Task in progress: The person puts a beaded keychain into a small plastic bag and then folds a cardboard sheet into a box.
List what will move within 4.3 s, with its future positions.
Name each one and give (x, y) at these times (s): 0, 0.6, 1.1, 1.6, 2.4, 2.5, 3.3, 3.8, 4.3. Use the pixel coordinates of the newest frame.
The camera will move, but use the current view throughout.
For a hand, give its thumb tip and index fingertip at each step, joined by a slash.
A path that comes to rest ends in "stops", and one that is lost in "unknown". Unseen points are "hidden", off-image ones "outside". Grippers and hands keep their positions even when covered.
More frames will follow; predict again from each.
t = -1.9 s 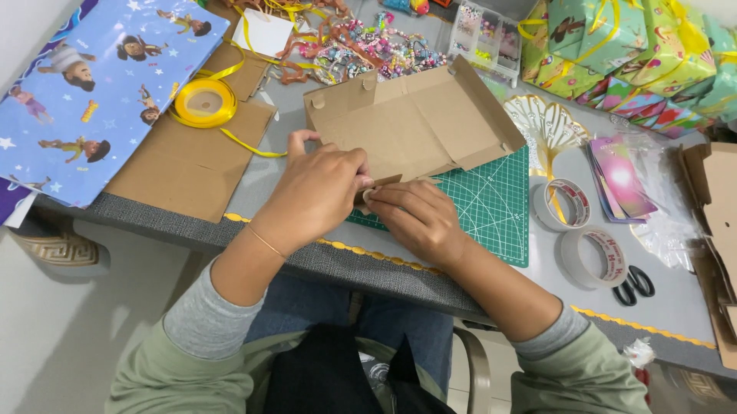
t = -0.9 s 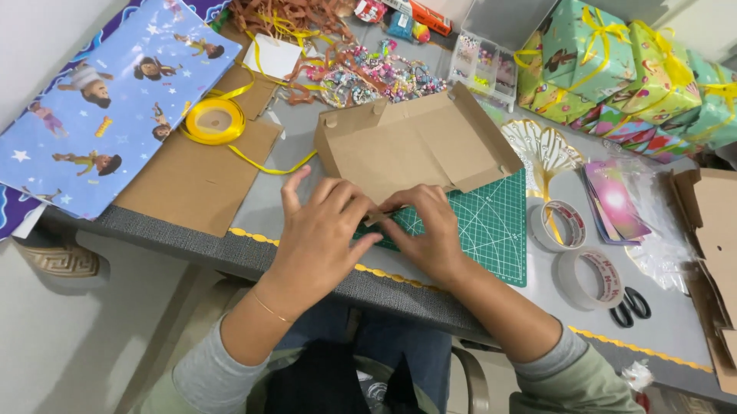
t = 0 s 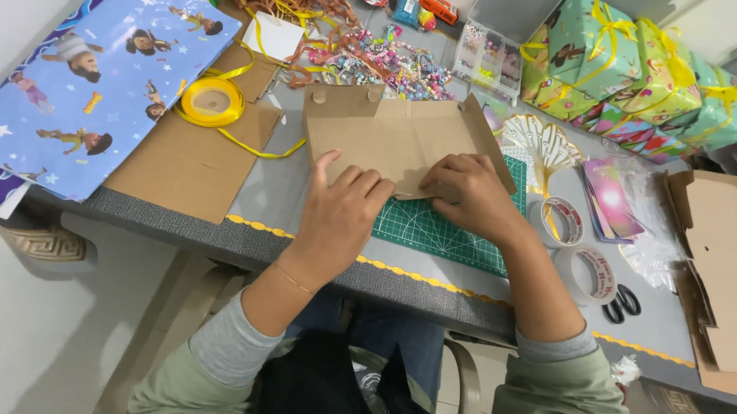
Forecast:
brown cardboard box: (405, 140) (409, 144) (403, 150) (404, 155) (389, 156) (392, 157) (397, 159) (401, 171) (415, 179)
left hand: (375, 199)/(390, 187) (390, 209)/(396, 217) (396, 211)/(394, 228) (393, 207)/(394, 219) (397, 205)/(391, 205) (398, 209)/(395, 200) (397, 229)/(393, 186) (312, 132)/(325, 108) (343, 166)/(374, 99)
right hand: (432, 200)/(426, 187) (412, 197)/(411, 196) (413, 202)/(409, 199) (414, 205)/(408, 202) (417, 195)/(403, 206) (413, 197)/(402, 209) (420, 197)/(405, 200) (464, 164)/(458, 180) (481, 156)/(460, 162)

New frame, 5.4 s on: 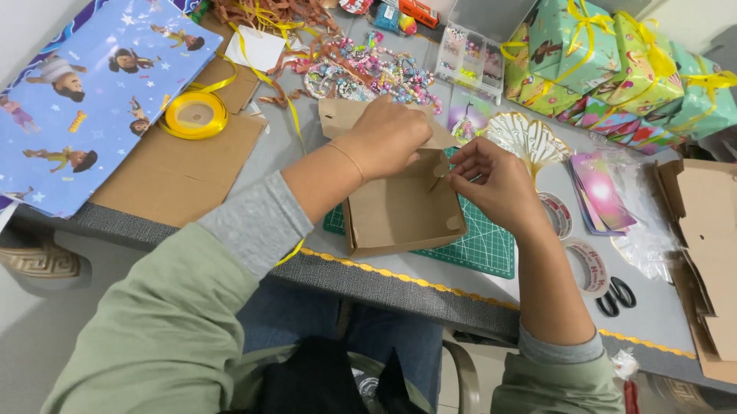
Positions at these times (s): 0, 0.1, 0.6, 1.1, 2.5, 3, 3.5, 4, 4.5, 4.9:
brown cardboard box: (397, 179) (399, 180) (402, 181) (404, 184) (414, 187) (414, 178) (416, 184) (424, 189) stops
left hand: (413, 153)/(415, 144) (415, 147)/(415, 146) (422, 147)/(424, 149) (436, 145)/(447, 144) (357, 212)/(385, 200) (374, 192)/(373, 202) (373, 180)/(373, 187) (388, 207)/(392, 205) (392, 210)/(395, 212) (397, 210)/(399, 210)
right hand: (453, 181)/(455, 164) (454, 181)/(455, 165) (457, 174)/(457, 160) (457, 168)/(454, 155) (456, 164)/(461, 142) (404, 234)/(395, 224) (409, 254)/(395, 256) (401, 246)/(399, 243) (402, 245)/(397, 250) (401, 245)/(394, 249)

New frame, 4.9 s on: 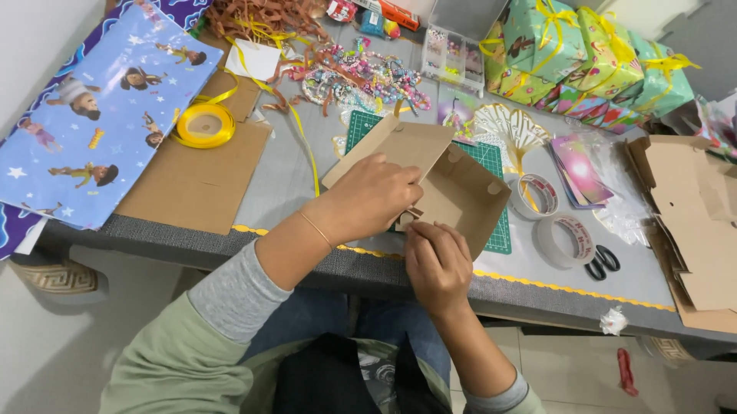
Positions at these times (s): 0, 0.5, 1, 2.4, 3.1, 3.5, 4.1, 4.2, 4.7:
brown cardboard box: (428, 182) (429, 180) (428, 181) (423, 187) (440, 136) (447, 138) (437, 138) stops
left hand: (406, 198)/(407, 198) (403, 199)/(408, 197) (404, 205)/(408, 204) (339, 202)/(352, 183) (410, 177)/(405, 165) (396, 167)/(397, 155) (395, 178)/(402, 173) stops
right hand: (412, 229)/(407, 233) (416, 226)/(412, 231) (417, 219)/(415, 221) (461, 159)/(460, 152) (410, 193)/(409, 171) (412, 178)/(415, 170) (411, 195)/(410, 197) stops

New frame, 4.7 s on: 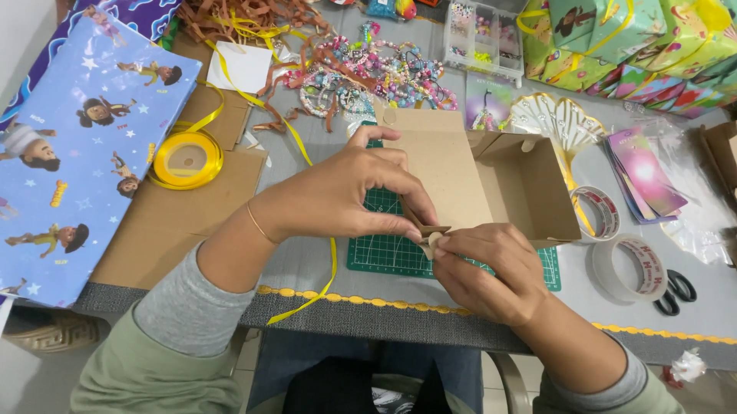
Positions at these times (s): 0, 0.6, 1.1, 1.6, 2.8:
brown cardboard box: (474, 182) (478, 181) (474, 179) (482, 188) (495, 216)
left hand: (420, 238)/(431, 230) (421, 245)/(431, 237) (432, 252)/(425, 241) (410, 230)/(432, 128) (470, 222)/(426, 212)
right hand: (437, 252)/(441, 256) (435, 240)/(441, 244) (434, 239)/(443, 227) (503, 248)/(503, 243) (559, 181)/(529, 155)

